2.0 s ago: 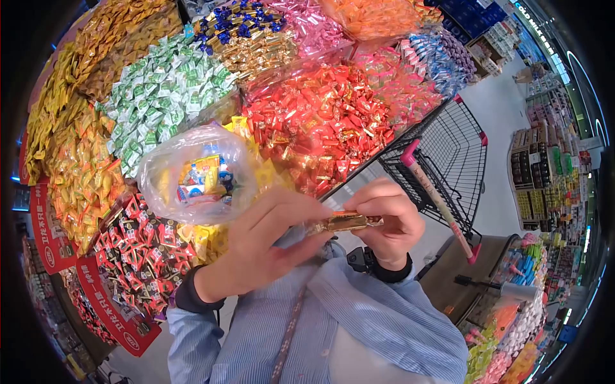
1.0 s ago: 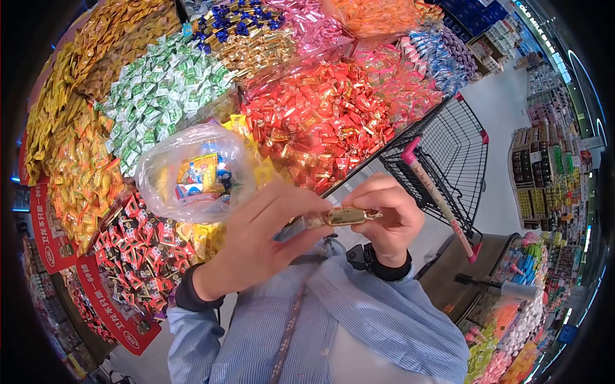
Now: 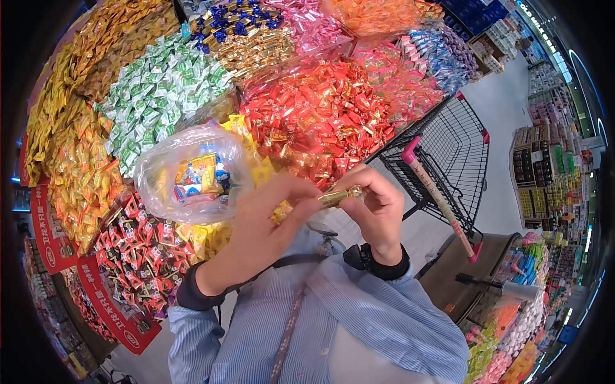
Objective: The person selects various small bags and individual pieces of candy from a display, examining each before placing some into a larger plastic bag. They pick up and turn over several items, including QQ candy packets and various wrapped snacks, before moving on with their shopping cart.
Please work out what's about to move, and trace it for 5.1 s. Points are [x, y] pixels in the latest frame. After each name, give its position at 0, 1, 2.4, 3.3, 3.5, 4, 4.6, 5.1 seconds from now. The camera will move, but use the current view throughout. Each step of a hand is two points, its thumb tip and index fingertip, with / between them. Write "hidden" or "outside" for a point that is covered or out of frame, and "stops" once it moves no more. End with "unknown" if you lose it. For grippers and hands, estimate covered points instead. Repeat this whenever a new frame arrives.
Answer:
gold-wrapped candy: [334, 198] [208, 186] [210, 176] stops
red-wrapped candy: hidden hidden hidden hidden [306, 146] [323, 143] [301, 215] [298, 211]
left hand: [314, 205]/[312, 194] [203, 199]/[195, 187] [278, 220]/[280, 208] [271, 223]/[272, 214] [271, 223]/[273, 215] [265, 216]/[265, 197] [290, 227]/[286, 203] [288, 226]/[284, 200]
right hand: [334, 206]/[340, 189] [325, 182]/[320, 173] [326, 165]/[327, 160] [302, 150]/[307, 145] [302, 150]/[308, 144] [315, 148]/[317, 138] [308, 227]/[310, 199] [308, 219]/[307, 198]

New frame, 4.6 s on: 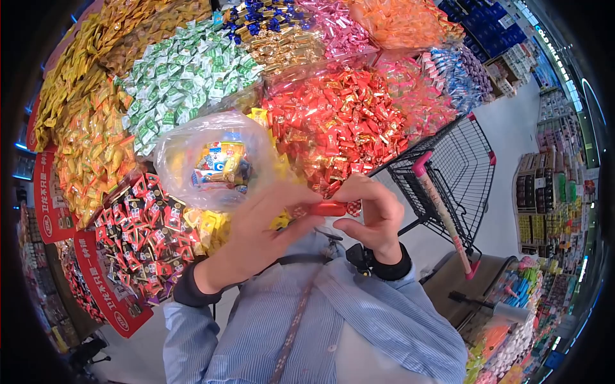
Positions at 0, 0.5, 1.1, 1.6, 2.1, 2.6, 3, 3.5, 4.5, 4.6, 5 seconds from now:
red-wrapped candy: [328, 208] [323, 205] [333, 206] [328, 204] [328, 211] [331, 215] [327, 215] [322, 218] [217, 176] hidden hidden
clear plastic bag of candy: [214, 161] [214, 161] [214, 161] [214, 161] [214, 161] [214, 161] [214, 161] [214, 161] [218, 169] [214, 171] [239, 187]
left hand: [315, 219]/[317, 195] [311, 219]/[313, 193] [311, 216]/[318, 196] [311, 215]/[314, 197] [312, 218]/[317, 201] [314, 228]/[316, 207] [315, 228]/[316, 207] [310, 223]/[311, 208] [184, 164]/[186, 152] [174, 163]/[177, 150] [171, 153]/[175, 158]
right hand: [331, 222]/[339, 194] [330, 214]/[334, 193] [331, 214]/[338, 194] [328, 212]/[332, 199] [331, 219]/[336, 197] [331, 222]/[337, 206] [323, 224]/[334, 200] [319, 226]/[324, 202] [256, 172]/[254, 162] [252, 169]/[247, 164] [293, 160]/[285, 158]

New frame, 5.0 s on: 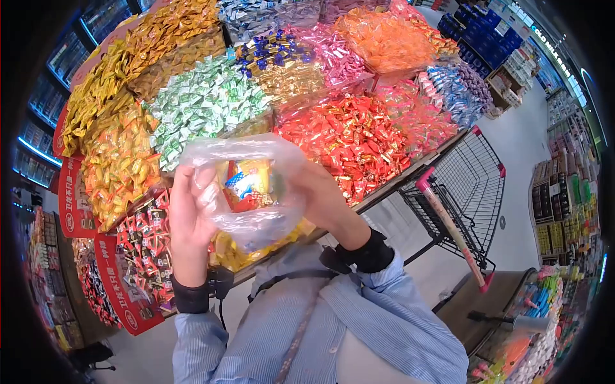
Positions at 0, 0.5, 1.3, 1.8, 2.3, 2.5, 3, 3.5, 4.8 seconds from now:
clear plastic bag of candy: [246, 188] [309, 212] [244, 238] [162, 243] [117, 235] [117, 226] [149, 216] [155, 223] [154, 231]
left hand: [195, 159]/[198, 162] [255, 192]/[268, 186] [207, 222]/[235, 226] [131, 229]/[151, 216] [87, 235]/[91, 224] [89, 223]/[93, 225] [117, 211]/[128, 204] [118, 211]/[130, 203] [117, 218]/[127, 209]
right hand: [290, 168]/[284, 166] [346, 186]/[348, 211] [288, 213]/[290, 256] [192, 223]/[203, 256] [129, 198]/[143, 234] [136, 187]/[147, 214] [181, 178]/[185, 188] [203, 173]/[204, 175] [193, 285]/[190, 282]

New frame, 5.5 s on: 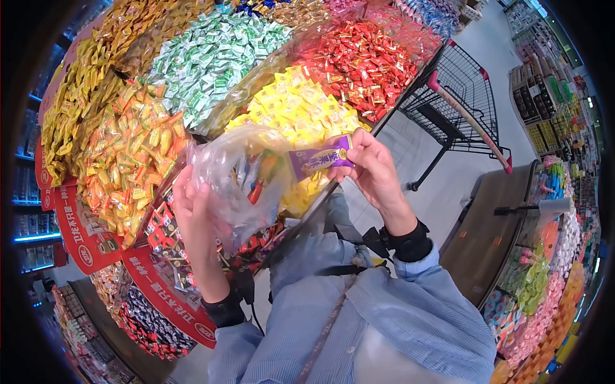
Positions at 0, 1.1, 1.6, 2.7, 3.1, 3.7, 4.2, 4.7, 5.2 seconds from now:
clear plastic bag of candy: [242, 182] [253, 183] [244, 186] [316, 54] [330, 63] [345, 53] stops
purple nut crisp packet: [320, 157] [338, 146] hidden [398, 42] [404, 52] [412, 64] [373, 145] [305, 130] [300, 164]
left hand: [203, 184]/[194, 165] [214, 183]/[213, 166] [236, 202]/[227, 188] [261, 12]/[270, 31] [304, 42]/[301, 51] [322, 53]/[294, 34] [372, 179]/[370, 156] [310, 158]/[306, 135] [293, 201]/[278, 173]
right hand: [352, 149]/[354, 152] [353, 129]/[350, 130] [297, 159]/[296, 146] outside [364, 26]/[363, 27] [426, 35]/[409, 30] [409, 87]/[344, 81] [313, 137]/[298, 102] [299, 179]/[313, 131]

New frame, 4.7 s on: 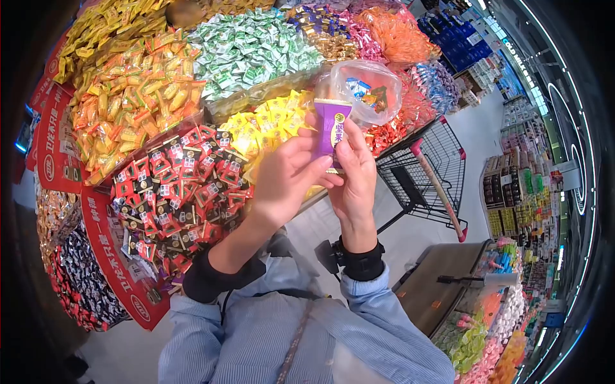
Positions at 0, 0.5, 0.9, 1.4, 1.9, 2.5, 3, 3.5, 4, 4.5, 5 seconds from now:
purple nut crisp packet: [332, 134] [321, 157] [318, 171] [317, 185] [315, 190] [315, 191] [318, 194] [315, 195] [310, 197] [313, 197] [311, 203]
left hand: [328, 157]/[327, 141] [296, 190]/[300, 159] [303, 201]/[294, 171] [299, 216]/[291, 189] [299, 229]/[292, 193] [296, 231]/[290, 196] [295, 229]/[290, 198] [296, 229]/[293, 198] [299, 228]/[296, 191] [297, 220]/[303, 189] [293, 215]/[288, 181]
right hand: [342, 140]/[333, 113] [320, 167]/[342, 136] [340, 164]/[322, 139] [337, 183]/[313, 152] [338, 186]/[312, 154] [335, 189]/[312, 158] [333, 191]/[314, 160] [334, 189]/[322, 160] [317, 203]/[329, 165] [335, 192]/[336, 166] [321, 209]/[316, 192]

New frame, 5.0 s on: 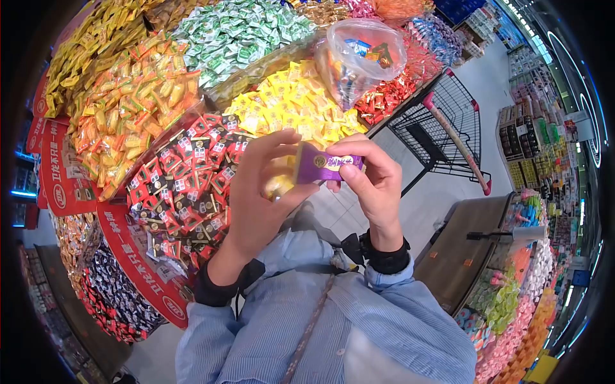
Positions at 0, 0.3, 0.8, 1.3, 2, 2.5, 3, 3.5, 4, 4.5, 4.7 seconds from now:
purple nut crisp packet: [329, 164] [332, 188] [344, 202] [347, 208] [351, 196] [350, 194] [353, 194] [351, 188] [354, 186] [341, 181] [334, 180]
left hand: [312, 180]/[300, 145] [312, 200]/[311, 177] [326, 223]/[306, 193] [330, 226]/[313, 198] [333, 225]/[315, 171] [325, 225]/[318, 171] [325, 224]/[317, 171] [325, 218]/[313, 161] [320, 209]/[307, 155] [327, 192]/[331, 145] [324, 191]/[327, 145]
right hand: [341, 170]/[332, 152] [349, 188]/[340, 159] [368, 209]/[371, 183] [386, 233]/[376, 192] [390, 217]/[381, 186] [378, 218]/[383, 182] [386, 223]/[402, 168] [387, 210]/[410, 168] [382, 210]/[414, 183] [323, 217]/[374, 225] [318, 224]/[369, 218]

